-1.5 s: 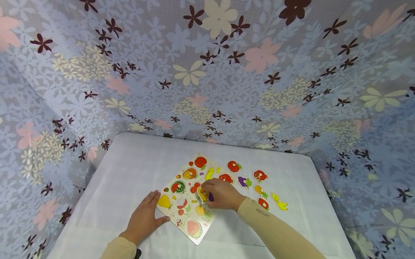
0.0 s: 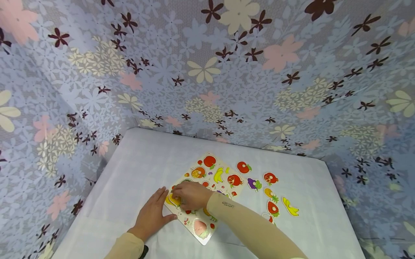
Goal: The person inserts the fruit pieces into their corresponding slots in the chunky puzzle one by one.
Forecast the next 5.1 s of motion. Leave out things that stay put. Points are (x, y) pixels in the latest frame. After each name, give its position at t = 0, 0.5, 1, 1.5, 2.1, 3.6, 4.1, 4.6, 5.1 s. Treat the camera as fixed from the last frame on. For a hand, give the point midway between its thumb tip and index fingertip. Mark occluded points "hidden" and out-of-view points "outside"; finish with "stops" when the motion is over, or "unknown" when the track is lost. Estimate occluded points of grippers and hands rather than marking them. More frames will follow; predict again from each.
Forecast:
right hand: (183, 200) (182, 199) (181, 199) (180, 200) (193, 196) (270, 211) (275, 226) (272, 229) (272, 228)

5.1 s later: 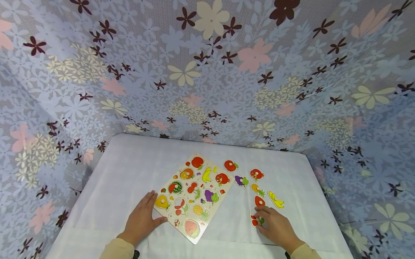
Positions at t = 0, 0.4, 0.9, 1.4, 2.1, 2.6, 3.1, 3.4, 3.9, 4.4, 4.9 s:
red cherries puzzle piece: (257, 219) (256, 219) (256, 220) (255, 219) (255, 220) (249, 215) (235, 210) (221, 207) (210, 206) (201, 207) (191, 204)
right hand: (259, 222) (258, 221) (259, 222) (259, 222) (258, 222) (253, 218) (239, 212) (227, 208) (216, 207) (208, 207) (198, 205)

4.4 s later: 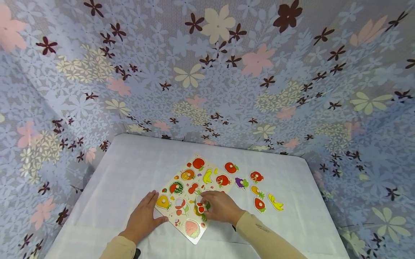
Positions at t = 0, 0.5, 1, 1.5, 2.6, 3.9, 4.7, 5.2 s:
red cherries puzzle piece: (202, 206) (193, 203) (184, 207) stops
right hand: (209, 208) (199, 205) (191, 207) (188, 207) (186, 208) (186, 209) (196, 206) (219, 203)

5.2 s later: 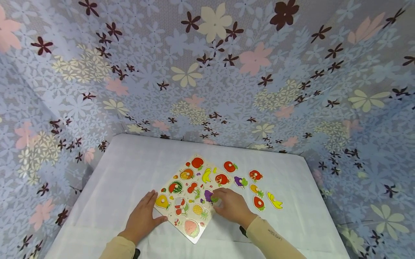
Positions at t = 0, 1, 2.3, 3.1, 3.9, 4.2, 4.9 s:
red strawberry puzzle piece: (259, 203) (259, 203) (259, 203) (259, 203) (252, 203) (250, 202) (244, 202)
right hand: (218, 202) (262, 206) (262, 205) (261, 205) (256, 204) (253, 203) (248, 203)

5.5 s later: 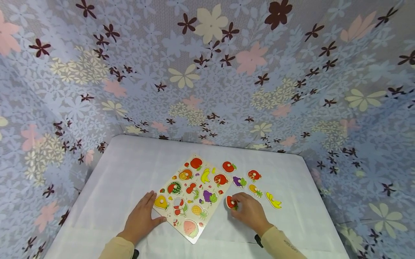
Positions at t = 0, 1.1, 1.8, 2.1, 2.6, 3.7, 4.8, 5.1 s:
red strawberry puzzle piece: (231, 203) (195, 221) (190, 226) stops
right hand: (235, 204) (201, 223) (196, 228) (195, 228) (195, 228) (194, 229) (199, 228) (208, 221)

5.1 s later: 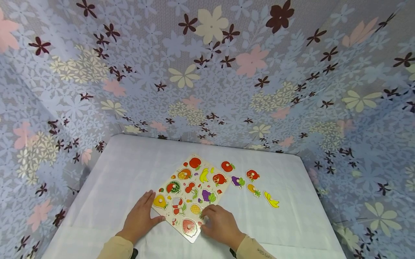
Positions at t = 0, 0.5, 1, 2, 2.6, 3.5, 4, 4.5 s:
right hand: (207, 221) (227, 211) (246, 200) (257, 192) stops

